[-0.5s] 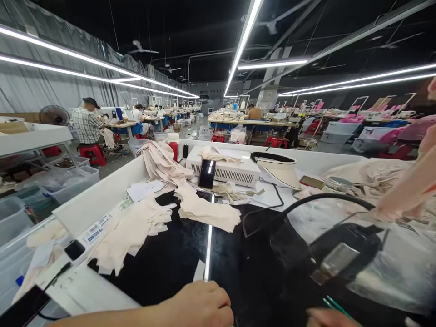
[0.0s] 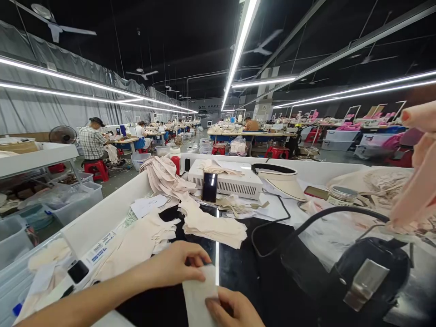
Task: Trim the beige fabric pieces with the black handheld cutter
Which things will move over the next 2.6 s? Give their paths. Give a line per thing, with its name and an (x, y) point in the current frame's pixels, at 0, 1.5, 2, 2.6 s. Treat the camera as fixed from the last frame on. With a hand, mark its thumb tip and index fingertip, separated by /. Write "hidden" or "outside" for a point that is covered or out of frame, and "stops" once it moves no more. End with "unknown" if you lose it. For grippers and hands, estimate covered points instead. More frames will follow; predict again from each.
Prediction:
beige fabric piece: (200, 296) (207, 225) stops
left hand: (204, 283)/(209, 270) (186, 225)/(191, 228) (196, 215)/(199, 209) (178, 209)/(179, 205)

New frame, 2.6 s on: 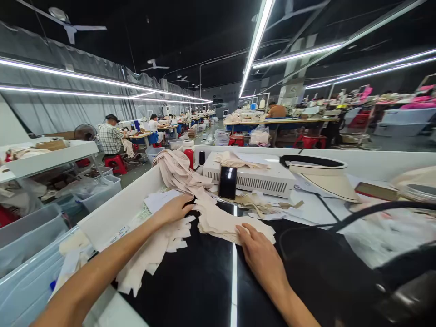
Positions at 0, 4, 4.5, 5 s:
beige fabric piece: (155, 238) hidden hidden (218, 321)

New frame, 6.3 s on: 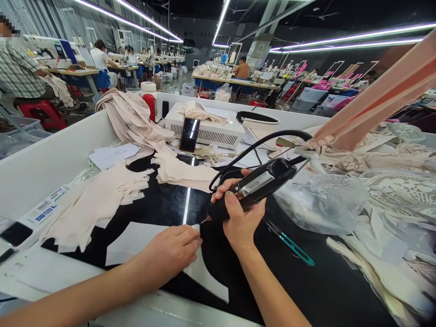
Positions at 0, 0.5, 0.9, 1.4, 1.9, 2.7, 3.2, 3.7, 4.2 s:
black handheld cutter: (253, 187) (252, 186) (251, 188) (250, 187) (254, 188) (245, 187) (239, 188) (281, 208) (277, 221)
beige fabric piece: (167, 245) (167, 244) (167, 243) (166, 244) (166, 243) (166, 242) (166, 242) (145, 232) (147, 229)
left hand: (197, 251)/(201, 243) (197, 251)/(202, 243) (196, 252)/(202, 242) (197, 253)/(200, 241) (197, 253)/(201, 241) (197, 252)/(200, 242) (198, 253)/(200, 241) (173, 230)/(181, 220) (192, 263)/(197, 261)
right hand: (223, 189)/(241, 175) (224, 189)/(239, 176) (221, 190)/(238, 172) (220, 191)/(236, 175) (222, 191)/(240, 175) (217, 189)/(232, 177) (211, 191)/(228, 178) (238, 206)/(255, 189) (235, 227)/(250, 204)

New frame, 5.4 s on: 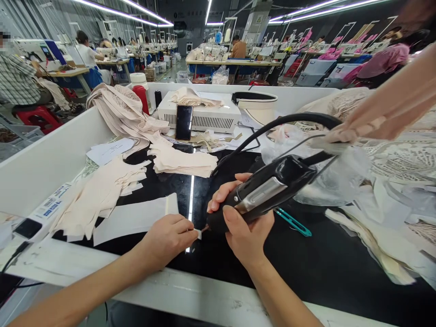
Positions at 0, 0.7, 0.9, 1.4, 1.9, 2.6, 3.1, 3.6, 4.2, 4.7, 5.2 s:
black handheld cutter: (262, 192) (264, 191) (259, 193) (261, 199) (269, 201) (247, 182) (245, 182) (254, 186) (253, 192) (260, 193) (266, 177)
beige fabric piece: (148, 216) (147, 216) (148, 216) (148, 215) (148, 214) (151, 215) (151, 215) (151, 215) (150, 215) (149, 214) (171, 237)
left hand: (194, 233)/(194, 238) (194, 234)/(198, 236) (194, 233)/(198, 236) (195, 232)/(197, 236) (186, 227)/(187, 231) (189, 228)/(189, 232) (188, 227)/(187, 233) (188, 227)/(187, 233) (189, 227)/(188, 232) (186, 227)/(189, 226) (175, 234)/(182, 236)
right hand: (218, 200)/(237, 180) (217, 200)/(238, 180) (216, 199)/(236, 181) (219, 207)/(236, 187) (223, 209)/(240, 186) (211, 188)/(228, 170) (210, 188)/(226, 170) (218, 191)/(234, 174) (214, 198)/(229, 179) (219, 197)/(235, 180) (231, 180)/(247, 165)

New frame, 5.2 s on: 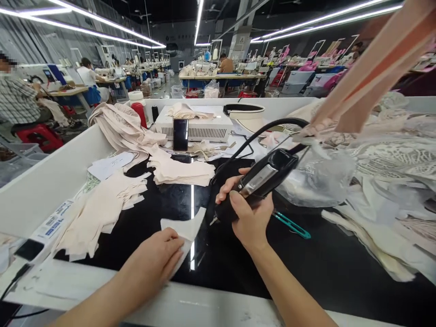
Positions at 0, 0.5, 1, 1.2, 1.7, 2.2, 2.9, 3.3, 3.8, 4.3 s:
black handheld cutter: (258, 184) (240, 184) (238, 184) (237, 183) (234, 185) (234, 185) (232, 189) (231, 197) (249, 192) (250, 193)
beige fabric piece: (174, 250) (176, 254) (175, 254) (173, 255) (172, 254) (172, 255) (171, 257) (171, 258) (169, 261) (166, 255)
left hand: (177, 246)/(185, 248) (192, 240)/(203, 217) (191, 242)/(201, 221) (188, 242)/(199, 217) (187, 243)/(198, 220) (188, 244)/(198, 222) (187, 244)/(199, 222) (188, 244)/(198, 222) (177, 246)/(183, 244) (161, 239)/(179, 242)
right hand: (226, 188)/(240, 174) (216, 189)/(226, 179) (213, 190)/(223, 181) (212, 191)/(222, 179) (210, 190)/(219, 179) (208, 189)/(217, 180) (205, 197)/(214, 187) (203, 206)/(212, 188) (218, 198)/(230, 182) (217, 201)/(227, 183)

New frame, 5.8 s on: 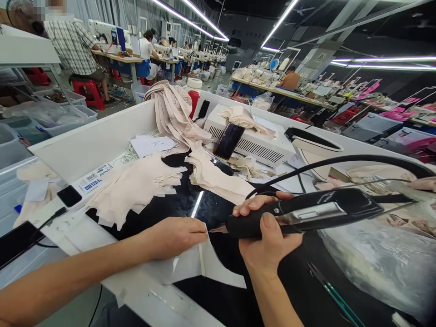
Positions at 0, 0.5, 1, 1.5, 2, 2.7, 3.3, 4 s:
black handheld cutter: (303, 213) (299, 213) (310, 224) (333, 237) (322, 241) (300, 238) (357, 282) (376, 321)
beige fabric piece: (183, 263) (182, 264) (181, 264) (181, 263) (182, 262) (184, 260) (183, 247) (178, 247)
left hand: (199, 237)/(206, 240) (200, 238)/(207, 239) (199, 237)/(206, 240) (195, 238)/(207, 241) (199, 247)/(207, 253) (196, 249)/(206, 253) (208, 259)/(212, 262) (200, 262)/(203, 268)
right hand: (261, 206)/(278, 194) (256, 208)/(274, 196) (264, 215)/(282, 203) (275, 225)/(295, 211) (270, 228)/(291, 217) (258, 229)/(277, 218) (295, 267)/(312, 246) (301, 301)/(316, 265)

